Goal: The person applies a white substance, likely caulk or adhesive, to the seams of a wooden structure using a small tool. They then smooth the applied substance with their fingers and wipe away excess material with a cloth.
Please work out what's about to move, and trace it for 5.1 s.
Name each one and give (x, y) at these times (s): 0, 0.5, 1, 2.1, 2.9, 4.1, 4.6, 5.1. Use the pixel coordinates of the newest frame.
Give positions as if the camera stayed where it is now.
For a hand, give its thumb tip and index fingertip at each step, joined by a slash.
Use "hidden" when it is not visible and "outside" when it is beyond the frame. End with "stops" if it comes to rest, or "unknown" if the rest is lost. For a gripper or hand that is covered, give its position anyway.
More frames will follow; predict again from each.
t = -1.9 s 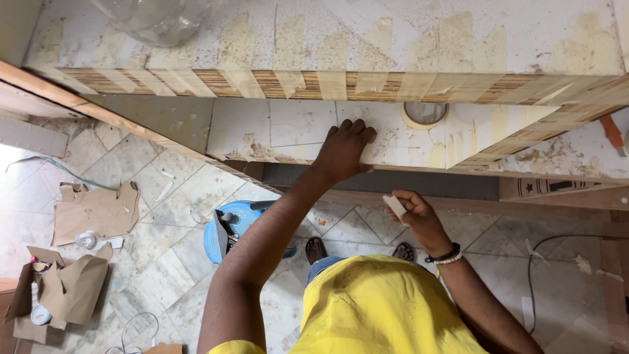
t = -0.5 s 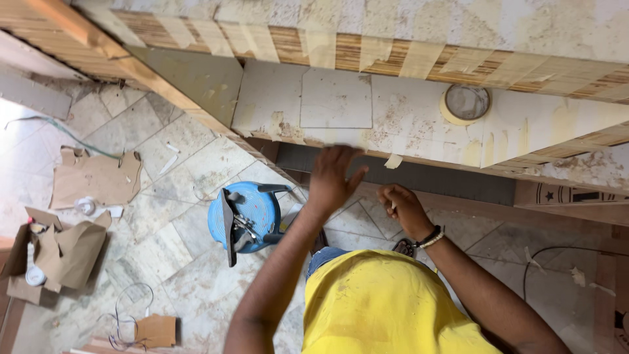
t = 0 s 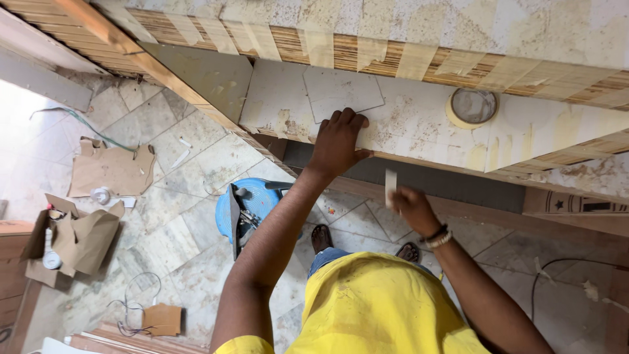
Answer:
wad of masking tape strips: (391, 189) (413, 215) (410, 218) (385, 219) (362, 211) (321, 198) (349, 192) (331, 177)
left hand: (370, 155)/(365, 123) (365, 156)/(372, 119) (371, 128)/(369, 122) (343, 168)/(335, 143) (338, 149)/(351, 106) (308, 152)/(306, 118) (313, 142)/(307, 116) (311, 110)/(309, 108)
right hand: (389, 193)/(392, 205) (411, 216)/(406, 203) (412, 207)/(400, 208) (385, 212)/(377, 208) (363, 208)/(361, 197) (321, 189)/(317, 192) (351, 186)/(347, 174) (338, 153)/(319, 161)

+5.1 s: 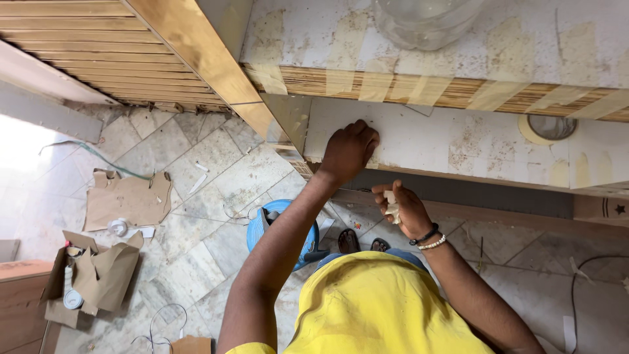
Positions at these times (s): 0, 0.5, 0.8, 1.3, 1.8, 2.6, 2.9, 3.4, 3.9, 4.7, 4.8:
wad of masking tape strips: (392, 207) (360, 199) (387, 240) (469, 295) (360, 287) (397, 240) (408, 239) (415, 230) (420, 232) (368, 189) (361, 181)
left hand: (376, 143)/(374, 141) (363, 213)/(366, 201) (340, 169)/(339, 153) (384, 139)/(386, 114) (343, 161)/(345, 133) (355, 165)/(353, 132) (357, 164)/(351, 136) (357, 165)/(350, 134) (359, 151)/(353, 129) (356, 182)/(357, 180) (357, 196)/(355, 193)
right hand: (399, 182)/(376, 191) (345, 208)/(341, 195) (386, 230)/(380, 222) (487, 286)/(488, 277) (362, 264)/(356, 260) (393, 219)/(386, 218) (402, 219)/(394, 220) (409, 207)/(402, 210) (412, 208)/(405, 211) (367, 162)/(355, 170) (357, 161)/(348, 170)

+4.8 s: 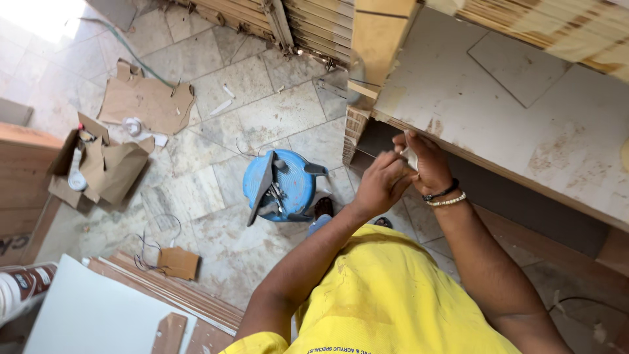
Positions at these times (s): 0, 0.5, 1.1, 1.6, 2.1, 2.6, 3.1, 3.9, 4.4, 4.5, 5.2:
wad of masking tape strips: (410, 158) (400, 194) (412, 103) hidden hidden hidden (402, 124) (436, 114) (437, 118) (437, 120) (448, 120)
left hand: (407, 174)/(407, 170) (360, 151)/(362, 146) (378, 133)/(381, 131) (381, 130)/(382, 134) (381, 128)/(383, 134) (384, 137)/(386, 141) (393, 128)/(393, 132) (383, 81)/(353, 52) (348, 94)/(346, 73) (344, 85)/(352, 69) (371, 76)/(372, 87)
right hand: (415, 136)/(400, 142) (406, 174)/(402, 163) (401, 100)/(407, 96) (400, 102)/(408, 92) (403, 103)/(409, 94) (404, 103)/(412, 96) (395, 129)/(390, 107) (437, 102)/(431, 93) (436, 105)/(428, 100) (437, 104)/(430, 100) (451, 107)/(444, 100)

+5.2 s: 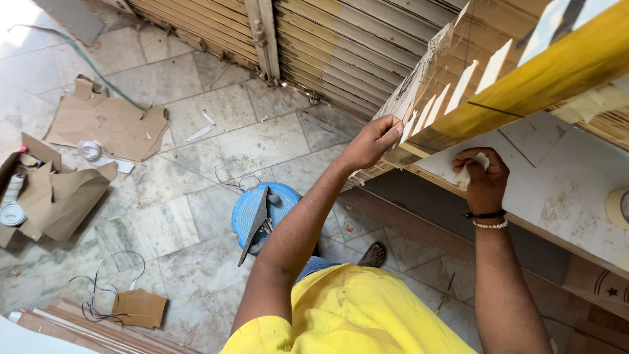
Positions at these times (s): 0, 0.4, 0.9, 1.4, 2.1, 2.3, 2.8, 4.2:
wad of masking tape strips: (467, 172) (472, 176) (474, 175) (433, 215) (420, 220) (431, 227) (402, 250) outside
long gold mirror strip: (511, 100) (511, 100) (511, 100) (511, 100) (511, 100) (511, 100) (532, 84) outside
left hand: (400, 130)/(398, 138) (378, 138)/(383, 124) (418, 125)/(419, 121) (378, 161)/(376, 159) (413, 184)/(401, 152) (426, 165)/(415, 139) (434, 162)/(406, 147) (623, 40)/outside
right hand: (469, 161)/(464, 155) (476, 163)/(473, 155) (477, 162)/(473, 152) (442, 192)/(433, 182) (426, 195)/(420, 200) (441, 203)/(431, 211) (400, 227)/(394, 226) outside

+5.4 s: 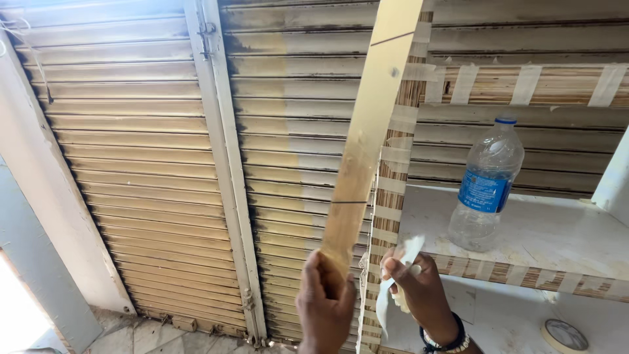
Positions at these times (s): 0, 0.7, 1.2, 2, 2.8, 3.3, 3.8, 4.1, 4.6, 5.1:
wad of masking tape strips: (398, 280) outside outside hidden hidden hidden hidden outside outside outside
long gold mirror strip: (369, 133) (361, 185) (376, 318) hidden hidden hidden hidden hidden hidden hidden
left hand: (348, 271)/(325, 252) outside/(367, 343) outside unknown
right hand: (390, 261)/(387, 264) outside unknown

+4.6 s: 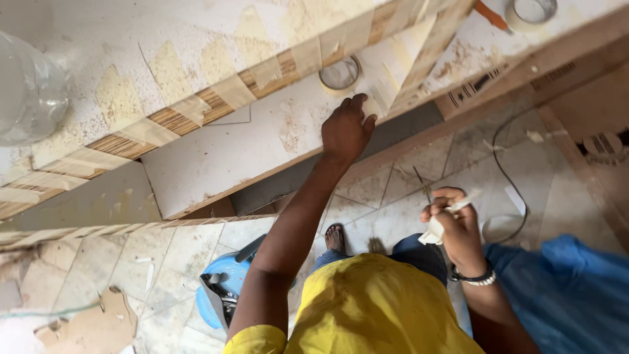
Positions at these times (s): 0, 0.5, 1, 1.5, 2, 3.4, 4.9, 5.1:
wad of masking tape strips: (435, 226) (458, 168) (429, 158) (437, 164) (448, 155) (416, 177) (398, 161) (433, 170)
left hand: (374, 120)/(365, 102) (366, 107)/(360, 96) (368, 106)/(359, 90) (367, 107)/(363, 97) (367, 101)/(362, 98) (373, 109)/(366, 104) (386, 184)/(384, 182) (391, 184)/(384, 174)
right hand: (436, 213)/(436, 197) (447, 164)/(439, 160) (417, 151)/(408, 147) (428, 155)/(420, 149) (439, 143)/(431, 137) (402, 166)/(395, 166) (388, 130)/(384, 141) (421, 142)/(413, 149)

